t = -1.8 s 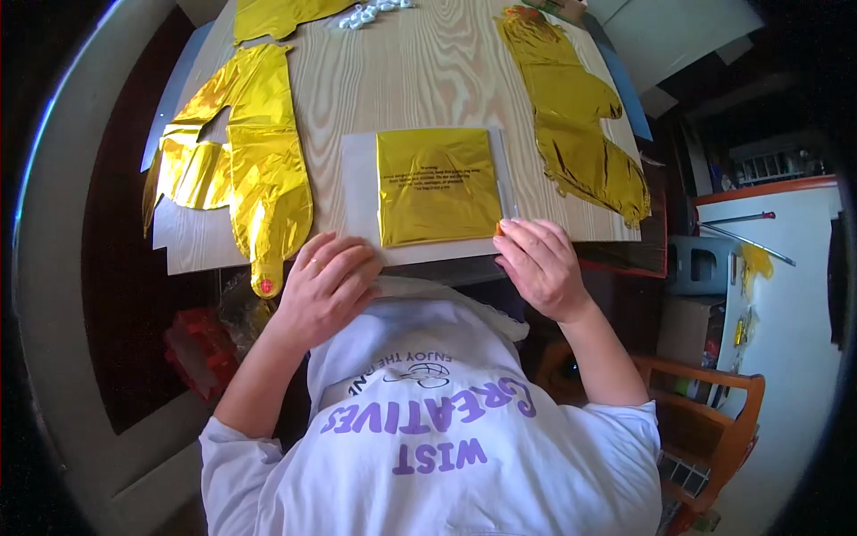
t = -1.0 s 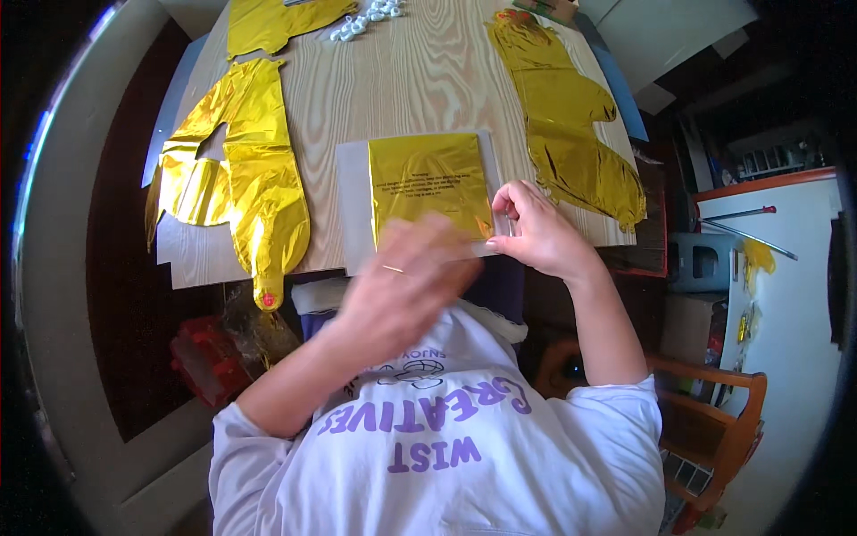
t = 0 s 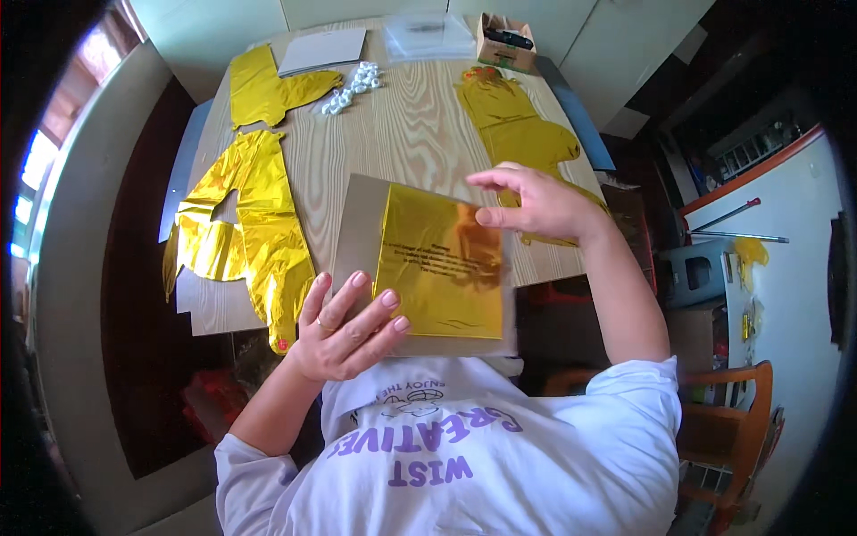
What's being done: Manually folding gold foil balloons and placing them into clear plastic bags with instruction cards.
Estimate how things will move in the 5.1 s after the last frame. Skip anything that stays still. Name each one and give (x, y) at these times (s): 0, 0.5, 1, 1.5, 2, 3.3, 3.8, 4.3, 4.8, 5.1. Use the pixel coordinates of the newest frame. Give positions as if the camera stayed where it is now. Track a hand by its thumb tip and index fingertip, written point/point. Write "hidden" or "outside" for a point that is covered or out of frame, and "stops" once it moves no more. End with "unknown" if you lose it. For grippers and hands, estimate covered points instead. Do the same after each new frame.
clear bag with folded gold balloons and card: (428, 265) (443, 270) (715, 260) hidden hidden hidden hidden hidden hidden hidden
gold foil letter A balloon: (252, 221) (252, 221) (252, 221) (252, 221) (252, 221) (258, 228) (251, 225) (268, 236) (261, 231) (252, 222)
left hand: (390, 331)/(409, 319) (402, 283)/(356, 207) (423, 366)/(437, 342) (394, 356)/(400, 336) (361, 352)/(364, 325) (249, 292)/(239, 266) (193, 206)/(195, 206) (259, 213)/(243, 161) (221, 176)/(218, 181) (212, 168)/(210, 170)
right hand: (478, 222)/(474, 196) (489, 253)/(475, 213) (731, 261)/(732, 258) (639, 230)/(628, 225) (613, 221)/(609, 216) (305, 310)/(293, 272) (303, 312)/(297, 248) (285, 233)/(286, 209) (279, 197)/(281, 179) (281, 193)/(279, 160)

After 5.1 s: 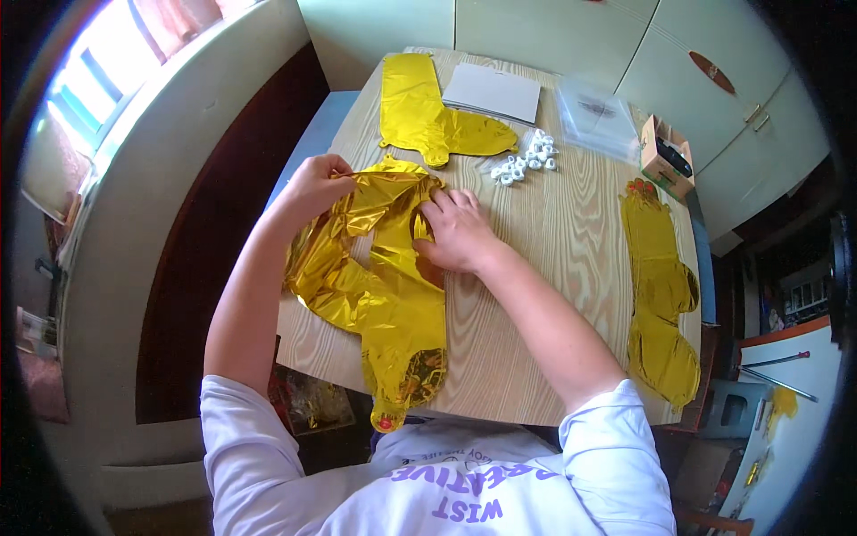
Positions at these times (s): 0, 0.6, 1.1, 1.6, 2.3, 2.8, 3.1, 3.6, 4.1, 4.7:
gold foil letter A balloon: (368, 248) (331, 222) (278, 232) (159, 293) (506, 353) (563, 324) (544, 324) (548, 330) (570, 332) (588, 340)
gold foil letter F balloon: (659, 287) (659, 287) (659, 287) (659, 287) (659, 287) (659, 287) (659, 287) (659, 287) (641, 296) (641, 295)
left hand: (350, 185)/(345, 183) (284, 178)/(284, 179) (219, 214)/(220, 216) (110, 320)/(113, 323) (557, 321)/(537, 294) (473, 361)/(483, 311) (470, 342)/(483, 319) (486, 319)/(498, 285) (542, 321)/(554, 277) (627, 254)/(631, 238)
right hand: (420, 244)/(427, 204) (404, 237)/(416, 193) unknown

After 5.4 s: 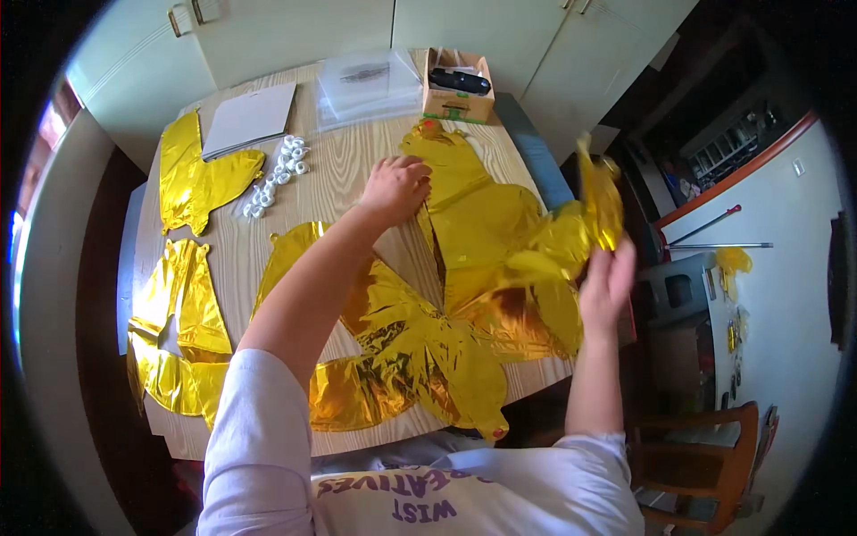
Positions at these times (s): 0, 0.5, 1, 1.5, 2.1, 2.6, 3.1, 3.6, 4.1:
gold foil letter F balloon: (562, 248) (706, 359) (493, 287) (357, 316) (356, 332) (358, 330) (360, 319) (361, 314) (346, 290)
left hand: (430, 184)/(430, 173) (488, 302)/(490, 249) (446, 359)/(437, 232) (312, 401)/(310, 364) (371, 448)/(372, 413) (321, 416)/(316, 380) (326, 413)/(317, 365) (331, 359)/(323, 313) (327, 359)/(320, 305)
right hand: (602, 248)/(603, 225) (759, 398)/(762, 375) (512, 97)/(504, 95) (307, 221)/(320, 221) (353, 225)/(355, 223) (376, 268)/(375, 240) (379, 262)/(375, 231) (370, 138)/(377, 139) (264, 161)/(268, 152)

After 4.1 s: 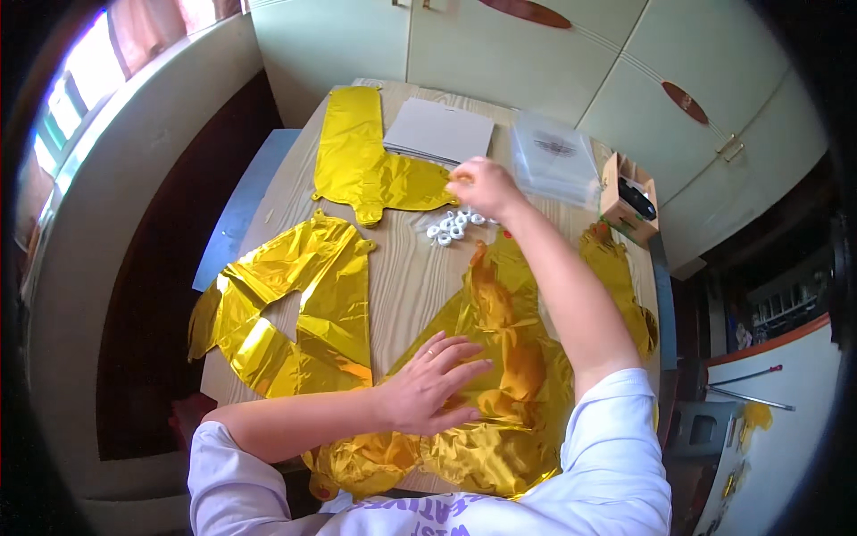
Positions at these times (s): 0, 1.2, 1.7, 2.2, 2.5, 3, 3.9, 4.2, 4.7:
gold foil letter F balloon: (509, 355) (479, 365) stops
gold foil letter L balloon: (362, 167) (363, 154) (361, 158) (365, 151) (365, 150) (370, 151) (371, 134) (341, 124) (308, 103)
left hand: (478, 413)/(491, 363) (367, 194)/(370, 188) (369, 214)/(374, 207) (373, 185)/(364, 187) (371, 177)/(367, 181) (375, 175)/(368, 167) (338, 130)/(335, 137) (319, 141)/(327, 148) (292, 108)/(286, 105)
right hand: (456, 186)/(459, 178) (409, 188)/(410, 192) (407, 189)/(410, 190) (400, 194)/(400, 198) (388, 221)/(382, 219) (391, 227)/(387, 215) (396, 211)/(401, 201) (402, 180)/(420, 162) (368, 216)/(381, 192)

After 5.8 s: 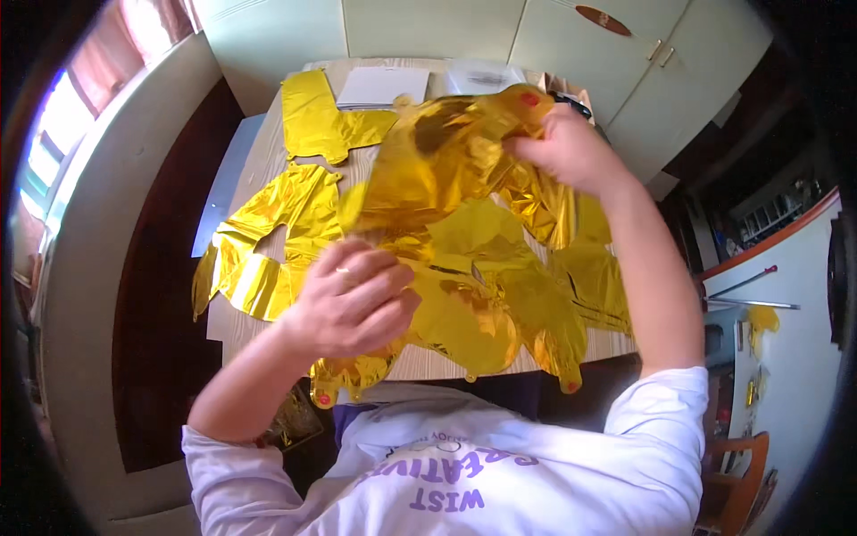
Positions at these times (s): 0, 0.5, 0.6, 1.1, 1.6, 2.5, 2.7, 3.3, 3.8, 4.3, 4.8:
gold foil letter L balloon: (449, 154) (549, 198) (505, 250) (471, 294) (462, 315) (480, 317) (480, 313) (481, 313) (473, 308) stops
left hand: (402, 291)/(404, 271) (447, 364)/(452, 328) (438, 347)/(442, 315) (423, 288)/(421, 260) (426, 300)/(432, 271) (440, 316)/(451, 276) (440, 319)/(451, 280) (448, 323)/(459, 284) (444, 328)/(461, 291) (441, 328)/(461, 291) (459, 305)/(477, 285)
right hand: (508, 142)/(508, 136) (601, 197)/(594, 183) (571, 264)/(563, 255) (529, 351)/(523, 338) (511, 371)/(506, 355) (529, 374)/(522, 376) (532, 368)/(523, 371) (539, 365)/(530, 367) (497, 382)/(503, 366) (513, 353)/(508, 331) (502, 360)/(499, 329)

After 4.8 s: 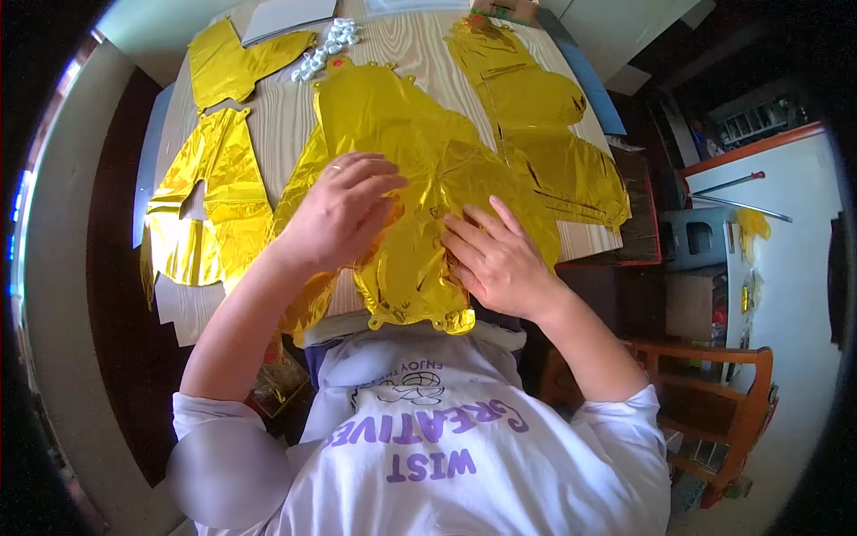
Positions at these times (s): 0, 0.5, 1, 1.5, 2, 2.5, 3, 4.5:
gold foil letter F balloon: (449, 150) (449, 150) (449, 150) (449, 150) (425, 138) (422, 136) (395, 136) (389, 157)
gold foil letter L balloon: (408, 221) (403, 219) (405, 213) (405, 202) (406, 196) (406, 195) (405, 205) (401, 216)
left hand: (390, 213)/(407, 186) (427, 244)/(448, 220) (420, 238)/(440, 209) (390, 216)/(394, 181) (390, 217)/(395, 181) (391, 217)/(396, 181) (393, 217)/(397, 180) (327, 208)/(327, 174)
right hand: (458, 271)/(447, 234) (477, 296)/(462, 272) (478, 304)/(463, 283) (473, 138)/(486, 124) (459, 129)/(476, 127) (454, 126)/(468, 115) (437, 136)/(431, 124) (438, 157)/(430, 126)

